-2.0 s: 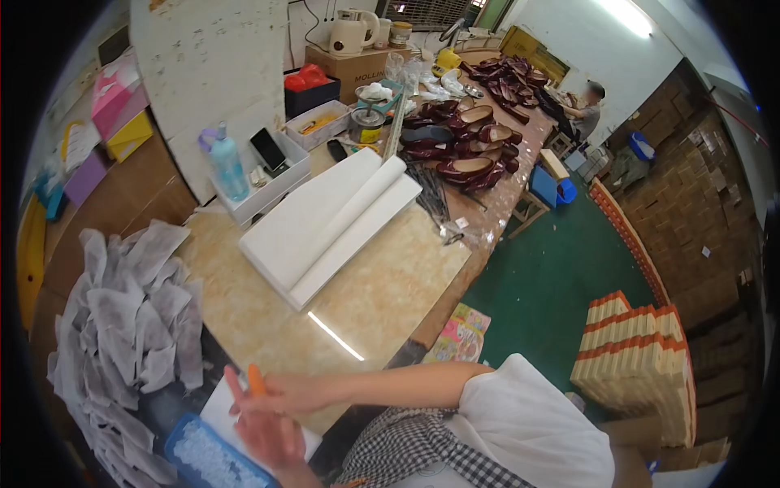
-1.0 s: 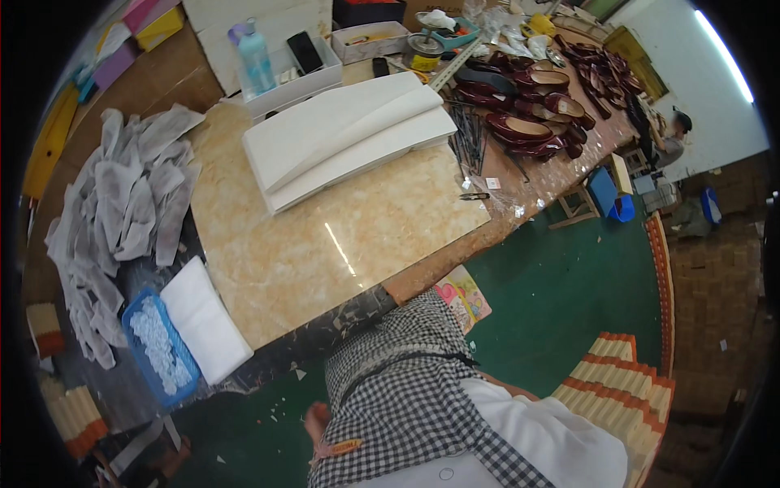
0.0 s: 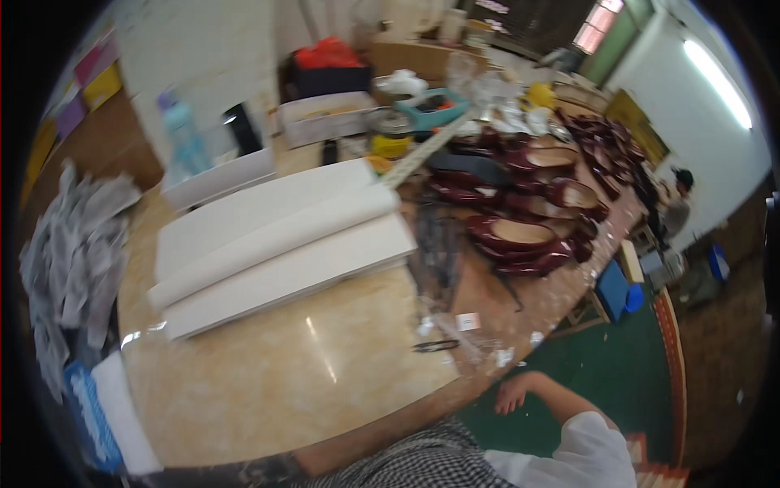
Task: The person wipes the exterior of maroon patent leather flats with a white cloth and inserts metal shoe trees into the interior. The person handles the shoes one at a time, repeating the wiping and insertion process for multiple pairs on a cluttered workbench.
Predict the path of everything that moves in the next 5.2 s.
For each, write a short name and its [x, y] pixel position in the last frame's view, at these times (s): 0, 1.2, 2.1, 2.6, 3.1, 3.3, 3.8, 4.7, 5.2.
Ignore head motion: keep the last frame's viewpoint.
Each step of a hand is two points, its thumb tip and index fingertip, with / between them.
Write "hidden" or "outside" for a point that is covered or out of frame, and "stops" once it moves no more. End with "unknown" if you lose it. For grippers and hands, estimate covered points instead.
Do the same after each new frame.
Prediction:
maroon patent flat shoe: hidden [461, 275] [271, 405] [276, 396] stops
maroon patent flat shoe: hidden [485, 233] [326, 382] stops
maroon patent flat shoe: hidden hidden [534, 207] [511, 206] [364, 367] [364, 367] [364, 367] [365, 359] [353, 361]
white tissue paper sheet: hidden hidden hidden hidden [266, 248] [246, 250] [342, 366] [358, 350] [352, 347]
white tissue paper sheet: hidden hidden hidden hidden hidden hidden hidden [278, 249] [282, 275]
left hand: [309, 466]/[297, 462] [319, 464]/[309, 461] [276, 428]/[266, 415] [374, 444]/[369, 422] [250, 251]/[238, 225] [256, 259]/[245, 242] [335, 365]/[314, 338] [424, 419]/[389, 399] [321, 306]/[315, 299]
right hand: [493, 408]/[494, 411] [476, 251]/[463, 237] [516, 209]/[516, 197] [515, 227]/[514, 216] [400, 350]/[391, 338] [409, 354]/[403, 328] [383, 386]/[373, 339] [360, 336]/[350, 304] [400, 341]/[397, 309]

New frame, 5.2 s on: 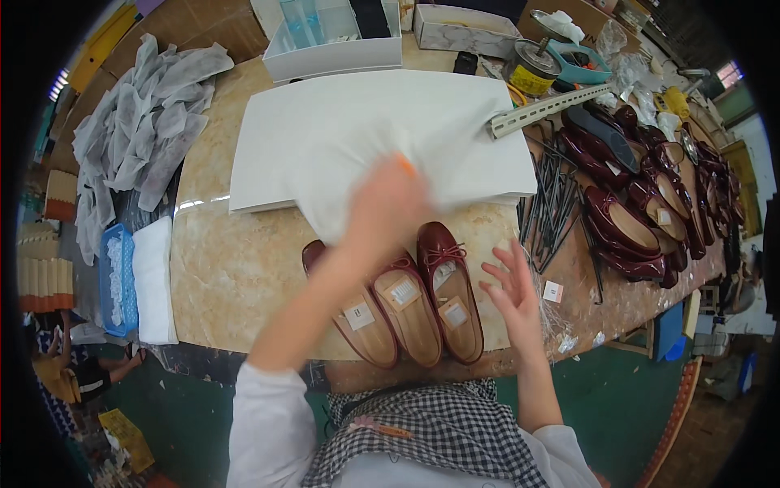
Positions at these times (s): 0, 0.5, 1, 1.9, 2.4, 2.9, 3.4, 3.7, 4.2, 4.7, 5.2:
maroon patent flat shoe: [353, 311] [353, 311] [353, 311] [353, 311] [353, 311] [329, 289] [333, 295] [357, 296] [367, 268] [362, 242] [355, 256]
maroon patent flat shoe: [406, 305] [406, 305] [381, 286] [362, 304] stops
white tissue paper sheet: [384, 171] [393, 323] [386, 287] [374, 276] [374, 276] [374, 276] hidden hidden hidden hidden hidden
white tissue paper sheet: hidden [361, 143] [361, 143] [348, 142] [369, 298] [341, 297] [351, 284] [357, 275] [366, 234] [364, 206] [353, 217]
thin black shoe support stick: hidden hidden hidden hidden hidden hidden hidden hidden [564, 223] [430, 218] [385, 243]
left hand: [419, 218]/[415, 208] [377, 274]/[378, 246] [446, 363]/[422, 335] [366, 140]/[356, 128] [348, 292]/[340, 268] [410, 351]/[386, 329] [394, 354]/[374, 325] [338, 322]/[360, 301] [321, 286]/[378, 273] [313, 269]/[357, 245] [327, 297]/[347, 246]
right hand: [490, 285]/[497, 249] [411, 331]/[405, 272] [405, 289]/[389, 273] [448, 293]/[445, 261] [395, 310]/[384, 270] [352, 292]/[331, 281] [336, 265]/[317, 234] [429, 254]/[432, 215] [574, 219]/[575, 212] [458, 278]/[458, 244] [385, 273]/[383, 241]

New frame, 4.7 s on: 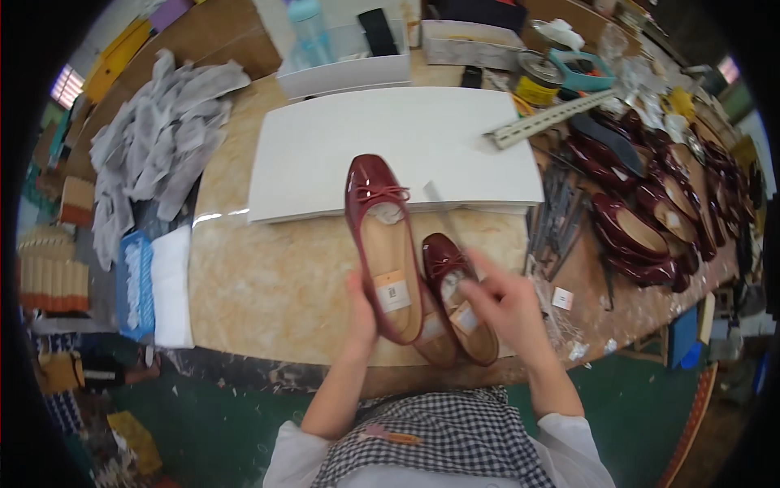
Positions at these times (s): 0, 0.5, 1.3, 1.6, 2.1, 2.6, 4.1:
maroon patent flat shoe: [383, 248] [375, 259] [279, 287] stops
maroon patent flat shoe: [431, 327] [431, 327] [391, 307] [387, 286] [370, 260] [372, 270] [339, 290]
maroon patent flat shoe: [459, 299] [459, 299] [459, 299] [459, 299] [459, 299] [459, 299] [408, 275]
white tissue paper sheet: [452, 285] [452, 285] [452, 285] [452, 285] [452, 285] [452, 285] [402, 244]
white tissue paper sheet: hidden hidden hidden [382, 252] [367, 227] [367, 237] hidden
thin black shoe support stick: [448, 226] [405, 249] [269, 295] stops
thin black shoe support stick: hidden hidden [570, 244] [598, 230] [418, 285] [384, 270] [331, 298]
left hand: [336, 271]/[378, 251] [348, 295]/[368, 251] [372, 307]/[368, 283] [348, 295]/[400, 290] [336, 279]/[367, 257] [346, 303]/[375, 276] [389, 299]/[404, 266]
right hand: [474, 282]/[473, 249] [404, 274]/[402, 244] [577, 227]/[571, 211] [598, 250]/[594, 245] [443, 319]/[433, 288] [397, 303]/[399, 276] [434, 291]/[435, 257]

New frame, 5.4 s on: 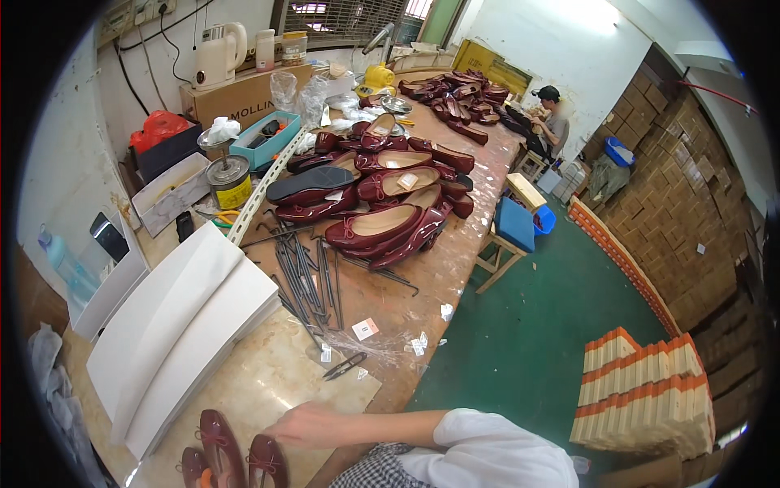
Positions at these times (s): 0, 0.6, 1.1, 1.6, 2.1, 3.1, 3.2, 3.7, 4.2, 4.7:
maroon patent flat shoe: [222, 451] [103, 463] stops
maroon patent flat shoe: [267, 466] [116, 465] [114, 453] stops
maroon patent flat shoe: hidden hidden [398, 185] [281, 340] [227, 481] [222, 465] stops
maroon patent flat shoe: hidden hidden [395, 158] [307, 321] [238, 451] stops
maroon patent flat shoe: [373, 227] [373, 227] [373, 227] [373, 227] [371, 227] [285, 402] [285, 402] [285, 402] [276, 401] [264, 402]
white tissue paper sheet: hidden hidden hidden hidden hidden [178, 355] [267, 406] [274, 395] [275, 402] [258, 392]
right hand: [282, 439]/[269, 430] [315, 392]/[302, 384] [407, 176]/[404, 167] [308, 346]/[296, 332] [371, 228]/[371, 226] [292, 370]/[281, 340] [292, 378]/[283, 358] [302, 405]/[276, 380] [286, 397]/[266, 369] [283, 377]/[269, 355]

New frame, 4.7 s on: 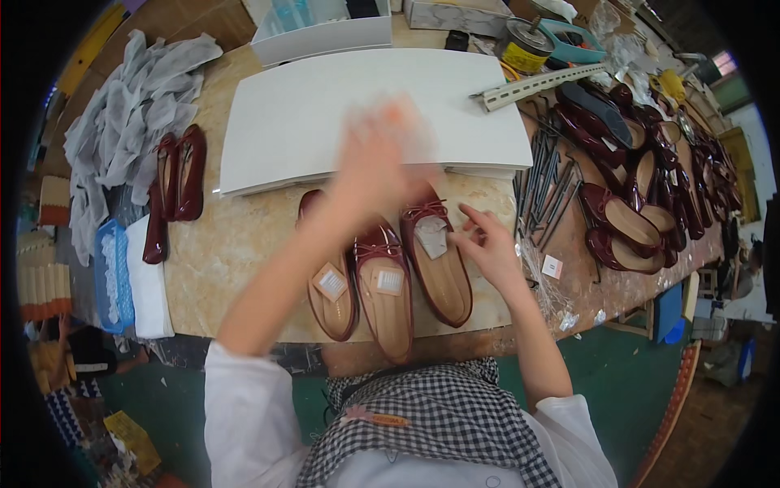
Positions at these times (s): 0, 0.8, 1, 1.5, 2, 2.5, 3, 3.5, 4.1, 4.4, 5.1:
maroon patent flat shoe: [328, 274] [328, 274] [328, 274] [328, 274] [328, 274] [328, 274] [310, 249] [321, 263] [345, 251] [339, 245] [337, 226]
white tissue paper sheet: [375, 116] [375, 296] [414, 238] [376, 280] [365, 267] hidden hidden hidden hidden hidden hidden
white tissue paper sheet: hidden [345, 120] [345, 120] [345, 120] [340, 117] [431, 341] [320, 278] [309, 246] [348, 220] [340, 213] [335, 193]
thin black shoe support stick: hidden hidden hidden hidden hidden hidden hidden hidden [555, 197] [556, 193] [366, 225]
left hand: [419, 180]/[401, 146] [363, 256]/[355, 229] [398, 304]/[387, 284] [433, 347]/[405, 311] [354, 122]/[327, 90] [404, 303]/[404, 283] [360, 314]/[342, 290] [383, 325]/[358, 301] [320, 281]/[368, 273] [303, 271]/[364, 263] [297, 264]/[328, 227]
right hand: [448, 240]/[454, 211] [392, 307]/[383, 254] [403, 267]/[397, 231] [381, 279]/[381, 236] [417, 280]/[413, 254] [416, 277]/[400, 253] [339, 273]/[328, 255] [314, 245]/[304, 202] [542, 195]/[548, 202] [544, 196]/[546, 204] [382, 269]/[371, 239]

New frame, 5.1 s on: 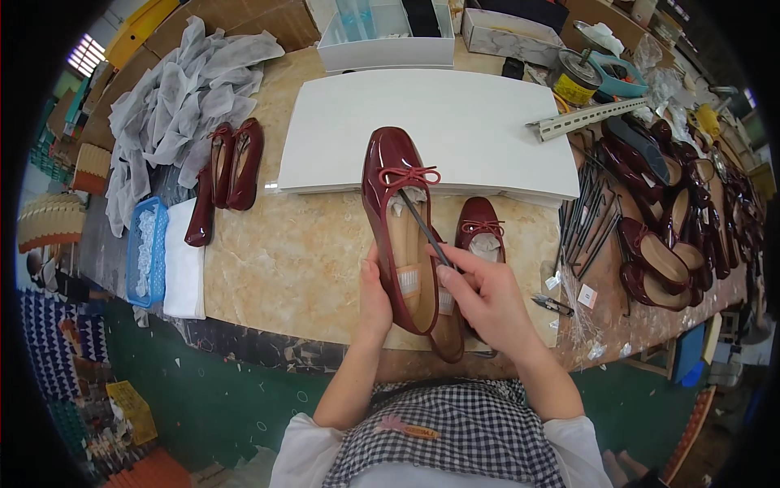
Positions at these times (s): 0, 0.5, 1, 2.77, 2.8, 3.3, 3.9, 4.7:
maroon patent flat shoe: [401, 231] [399, 252] [312, 268] stops
maroon patent flat shoe: [446, 311] [446, 311] [433, 285] [405, 235] [403, 237] [392, 262] [352, 279] [352, 279]
maroon patent flat shoe: [480, 248] [480, 248] [480, 248] [480, 248] [480, 248] [480, 248] [474, 281] [432, 252]
white tissue paper sheet: [484, 248] [484, 248] [484, 248] [484, 248] [484, 248] [484, 248] [485, 260] [438, 233]
white tissue paper sheet: hidden hidden [424, 267] [404, 211] [402, 212] hidden hidden hidden
white tissue paper sheet: [407, 199] [397, 216] hidden hidden hidden hidden hidden hidden
thin black shoe support stick: [428, 234] [404, 243] [304, 274] stops
thin black shoe support stick: hidden hidden [588, 233] [430, 243] [429, 242] [394, 257] [349, 285] [349, 285]
thin black shoe support stick: hidden hidden hidden hidden hidden hidden [602, 242] [463, 255]
left hand: [362, 258]/[393, 230] [358, 285]/[387, 258] [411, 300]/[400, 269] [380, 263]/[399, 241] [380, 266]/[401, 243] [376, 278]/[390, 272] [452, 282]/[463, 271] [416, 275]/[403, 235]
right hand: [446, 274]/[437, 246] [415, 285]/[412, 257] [580, 246]/[588, 252] [452, 279]/[443, 253] [452, 277]/[443, 251] [461, 284]/[460, 257] [595, 252]/[600, 244] [460, 275]/[464, 244]

